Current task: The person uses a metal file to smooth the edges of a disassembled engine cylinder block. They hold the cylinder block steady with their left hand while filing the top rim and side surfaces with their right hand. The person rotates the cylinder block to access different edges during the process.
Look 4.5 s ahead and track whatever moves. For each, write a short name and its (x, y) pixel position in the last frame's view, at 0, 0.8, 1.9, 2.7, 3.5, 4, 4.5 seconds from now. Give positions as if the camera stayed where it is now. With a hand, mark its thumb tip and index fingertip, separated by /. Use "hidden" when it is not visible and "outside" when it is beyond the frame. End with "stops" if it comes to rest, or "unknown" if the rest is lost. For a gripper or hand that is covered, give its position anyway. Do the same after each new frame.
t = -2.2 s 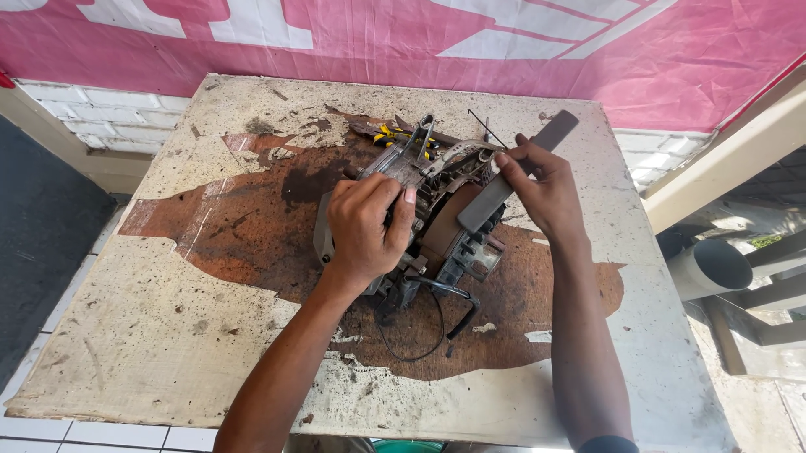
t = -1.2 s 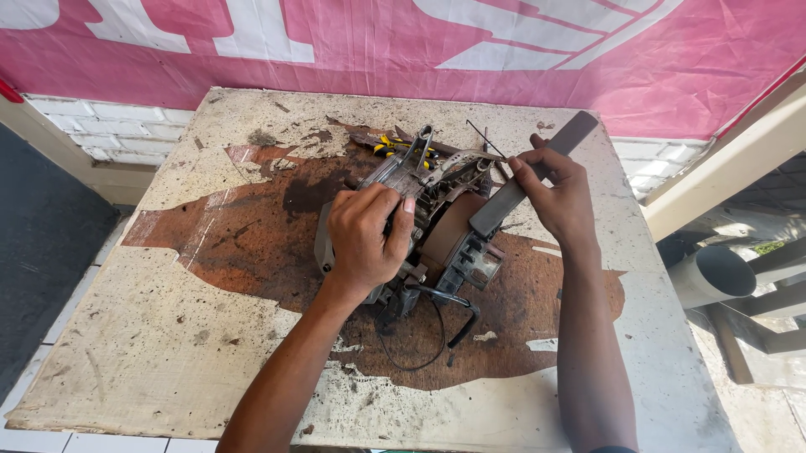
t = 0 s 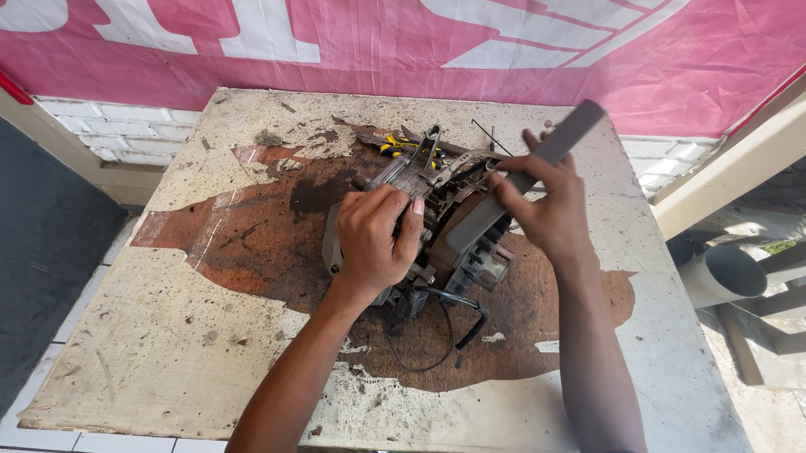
flat metal file: (524, 176) (491, 197) (525, 182) (542, 173) (484, 205) (502, 192) (516, 181)
left hand: (418, 199)/(416, 212) (420, 199)/(417, 215) (421, 201)/(416, 216) (419, 202)/(413, 217) (421, 199)/(417, 216) (426, 202)/(418, 215) (445, 229)/(417, 220)
right hand: (486, 186)/(493, 174) (453, 209)/(461, 193) (491, 190)/(499, 171) (500, 178)/(509, 162) (458, 224)/(458, 201) (477, 174)/(508, 151) (476, 181)/(555, 133)

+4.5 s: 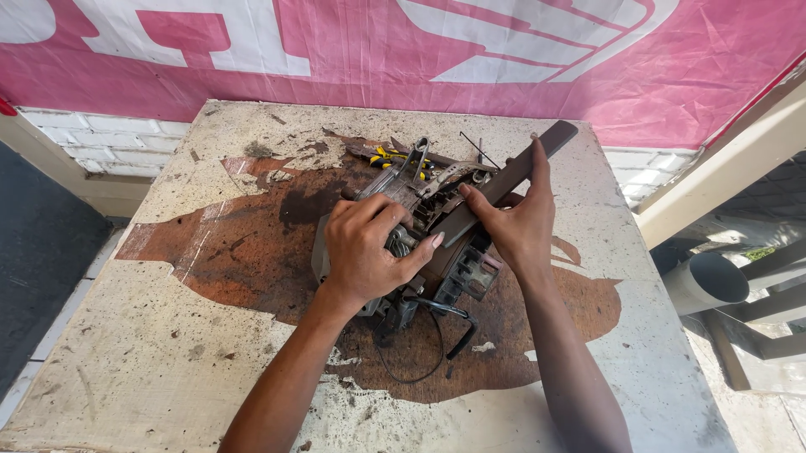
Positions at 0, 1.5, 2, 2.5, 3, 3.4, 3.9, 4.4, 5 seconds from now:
flat metal file: (501, 186) (521, 160) (526, 163) (513, 170) (519, 179) (519, 184) (514, 184) (490, 192) (512, 180)
right hand: (463, 187)/(537, 139) (486, 177)/(558, 127) (492, 175)/(515, 133) (479, 187)/(471, 166) (491, 189)/(480, 173) (496, 191)/(486, 178) (489, 199)/(478, 190) (461, 221)/(449, 216) (464, 204)/(460, 196)

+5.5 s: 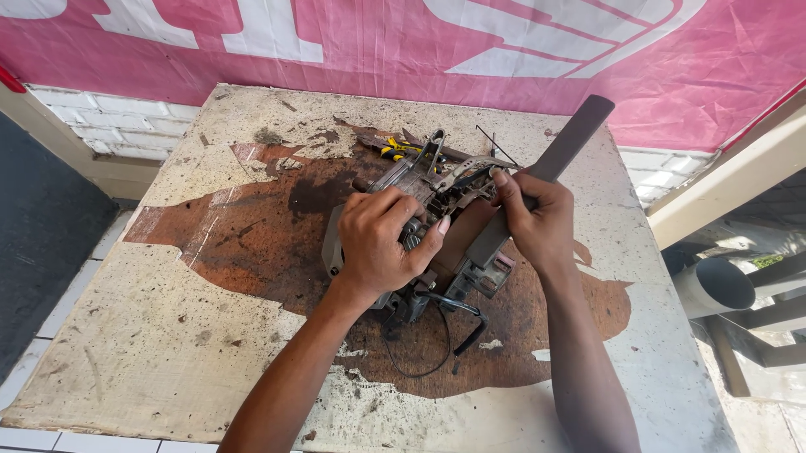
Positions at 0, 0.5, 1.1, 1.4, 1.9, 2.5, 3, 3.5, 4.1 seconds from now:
flat metal file: (540, 181) (561, 178) (532, 183) (556, 173) (486, 199) (527, 178) (488, 198) (529, 183) (516, 188)
left hand: (443, 222)/(418, 224) (436, 216)/(417, 226) (431, 211)/(419, 222) (427, 209)/(420, 219) (416, 204)/(421, 217) stops
right hand: (495, 177)/(491, 208) (519, 163)/(514, 194) (488, 177)/(485, 207) (520, 160)/(506, 186) (429, 231)/(440, 226) (460, 208)/(473, 197) (439, 237)/(444, 235) (468, 203)/(474, 199) (460, 216)/(468, 213)

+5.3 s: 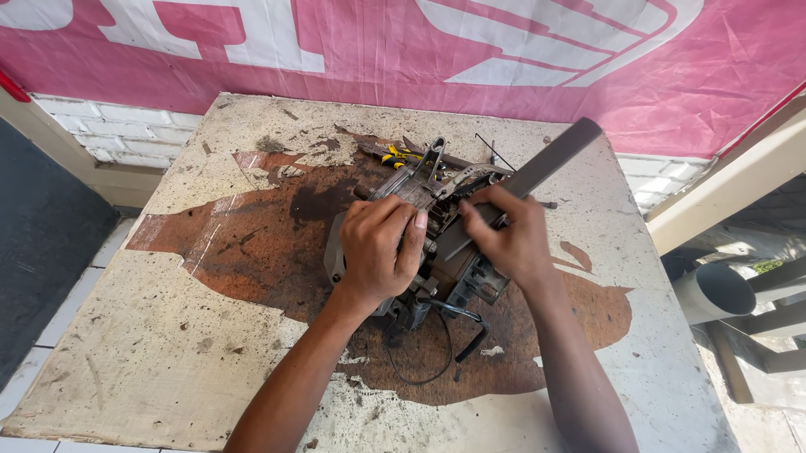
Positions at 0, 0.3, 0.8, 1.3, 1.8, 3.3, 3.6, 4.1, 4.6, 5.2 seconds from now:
flat metal file: (518, 189) (530, 182) (500, 197) (499, 197) (527, 184) (533, 189) (517, 196) (543, 184) (532, 191) (498, 206)
right hand: (459, 211)/(462, 208) (473, 200)/(477, 198) (450, 229)/(454, 227) (455, 232)/(456, 229) (481, 214)/(481, 202) (493, 200)/(499, 200) (480, 206)/(481, 214) (505, 185)/(508, 192) (497, 193)/(503, 195) (461, 216)/(470, 215)

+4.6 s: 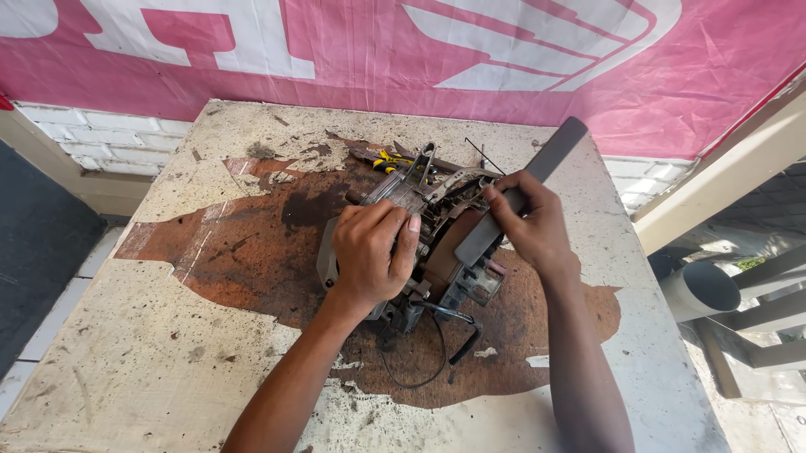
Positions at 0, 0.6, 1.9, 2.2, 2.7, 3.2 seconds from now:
flat metal file: (521, 191) (489, 207) (496, 201) (553, 182) (547, 183) (505, 197)
right hand: (488, 194)/(494, 195) (453, 217)/(462, 216) (460, 206)/(467, 207) (520, 174)/(523, 184) (509, 176)/(515, 184) (468, 202)/(476, 201)

